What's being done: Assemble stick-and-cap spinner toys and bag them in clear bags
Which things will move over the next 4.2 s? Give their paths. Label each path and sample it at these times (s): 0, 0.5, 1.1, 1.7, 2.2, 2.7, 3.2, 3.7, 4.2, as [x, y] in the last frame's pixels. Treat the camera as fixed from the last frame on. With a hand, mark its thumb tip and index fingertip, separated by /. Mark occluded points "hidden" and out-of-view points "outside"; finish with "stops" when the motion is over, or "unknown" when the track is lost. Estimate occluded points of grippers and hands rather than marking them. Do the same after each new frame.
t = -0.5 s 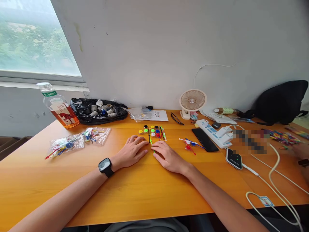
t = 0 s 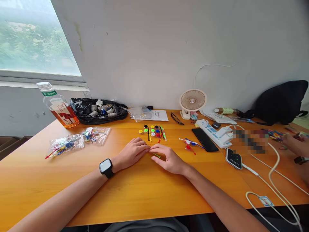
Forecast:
green plastic stick: [156, 155] [144, 136] [142, 134] [142, 135] [140, 144] [143, 154] [149, 157] [147, 156] [148, 152]
green round cap: [146, 131] [146, 131] [146, 131] [145, 132] [144, 144] [150, 156] [149, 158] [149, 155] [149, 153]
left hand: [148, 151]/[152, 150] [142, 141]/[143, 140] [141, 141]/[144, 139] [139, 142]/[143, 143] [135, 145]/[133, 152] [135, 149]/[132, 156] [142, 157]/[144, 158] [150, 157]/[151, 155] [150, 155]/[151, 150]
right hand: [153, 158]/[148, 154] [159, 145]/[156, 143] [158, 146]/[156, 147] [157, 147]/[155, 148] [156, 148]/[155, 150] [152, 159]/[149, 153] [154, 155]/[152, 154] [152, 155]/[154, 154] [152, 151]/[154, 151]

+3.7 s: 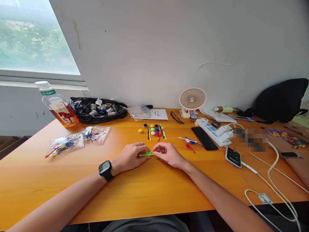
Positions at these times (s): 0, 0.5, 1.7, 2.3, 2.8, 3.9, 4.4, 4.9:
green plastic stick: [146, 155] [147, 151] [149, 151] [149, 151] [149, 151] [149, 151] [147, 149] [167, 148]
green round cap: [149, 154] [148, 152] [149, 152] [149, 152] [149, 152] [149, 152] [149, 152] [168, 150]
left hand: [149, 156]/[150, 154] [150, 153]/[151, 149] [150, 155]/[149, 144] [137, 137]/[139, 133] [138, 141]/[144, 131] [137, 136]/[140, 145] [137, 134]/[139, 143] [140, 136]/[137, 147]
right hand: [152, 153]/[154, 152] [151, 150]/[153, 150] [158, 142]/[158, 143] [161, 138]/[160, 144] [162, 138]/[159, 145] [157, 143]/[157, 148] [151, 162]/[147, 157] [162, 145]/[164, 146]

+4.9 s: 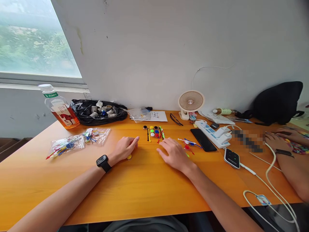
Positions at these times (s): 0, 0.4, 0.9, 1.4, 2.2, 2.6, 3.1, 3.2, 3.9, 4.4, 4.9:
green plastic stick: [164, 150] [182, 149] stops
green round cap: [167, 151] [181, 149] stops
yellow plastic stick: [150, 135] [150, 135] [151, 137] [153, 146] [150, 146] [151, 146] [151, 145] [150, 145] [150, 147] stops
yellow round cap: [129, 157] [130, 156] [150, 150] stops
left hand: [140, 137]/[137, 148] [141, 147]/[132, 152] [145, 152]/[145, 148] [147, 155]/[149, 150] [145, 148]/[147, 140] [146, 148]/[146, 148] [143, 146]/[144, 146] [143, 147]/[144, 148] [143, 149]/[142, 151] [146, 149]/[142, 153] [146, 149]/[142, 151]
right hand: [161, 146]/[163, 147] [151, 159]/[148, 147] [152, 158]/[148, 147] [157, 151]/[154, 149] [155, 149]/[153, 149] [157, 146]/[154, 147] [159, 145]/[157, 147] [158, 146]/[157, 148] [158, 148]/[156, 150] stops

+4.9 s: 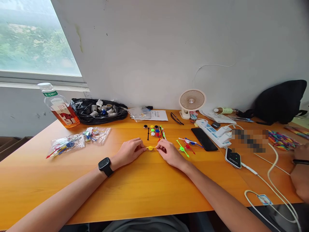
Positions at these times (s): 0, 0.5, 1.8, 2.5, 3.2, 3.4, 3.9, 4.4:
black plastic stick: [148, 134] [148, 134] [148, 134] [148, 134] [148, 134] [142, 133] [140, 136] [140, 138]
left hand: [146, 148]/[142, 150] [146, 149]/[143, 150] [142, 141]/[144, 138] [140, 140]/[146, 136] [140, 135]/[146, 140] [138, 133]/[140, 138] [137, 138]/[140, 134] [137, 137]/[138, 139]
right hand: [158, 149]/[158, 151] [159, 149]/[158, 151] [169, 133]/[162, 142] [164, 137]/[161, 144] stops

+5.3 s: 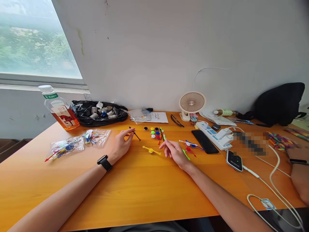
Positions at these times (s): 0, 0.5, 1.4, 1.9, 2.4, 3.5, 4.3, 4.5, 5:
yellow plastic stick: [151, 150] [151, 150] [151, 150] [151, 150] [151, 150] [151, 150] [160, 148] [162, 150] [165, 154]
black plastic stick: [135, 134] [138, 135] [140, 132] [141, 133] [141, 133] [139, 134] [137, 136] stops
left hand: [132, 133]/[135, 130] [135, 135]/[136, 132] [135, 137]/[136, 136] [138, 139]/[140, 138] [139, 140]/[141, 140] [136, 139]/[137, 141] [134, 140]/[137, 139] [134, 139]/[137, 138] [133, 137]/[135, 136]

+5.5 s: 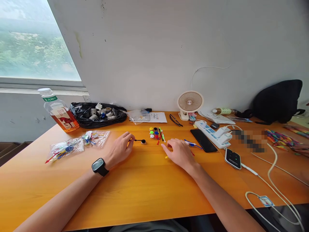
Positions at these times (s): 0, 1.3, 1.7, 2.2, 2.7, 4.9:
yellow plastic stick: [167, 157] [181, 155] stops
black plastic stick: [138, 140] [149, 145] [149, 146] [148, 145] [150, 146] [148, 147]
black round cap: [143, 141] [148, 146] stops
left hand: [133, 140]/[135, 141] [141, 145]/[147, 143] [142, 146]/[148, 145] [143, 147]/[148, 146] [145, 149]/[150, 147] unknown
right hand: [163, 145]/[168, 150] [151, 161]/[153, 137] [152, 153]/[150, 141] [156, 146]/[154, 147] [155, 146]/[154, 148] [160, 142]/[162, 159]

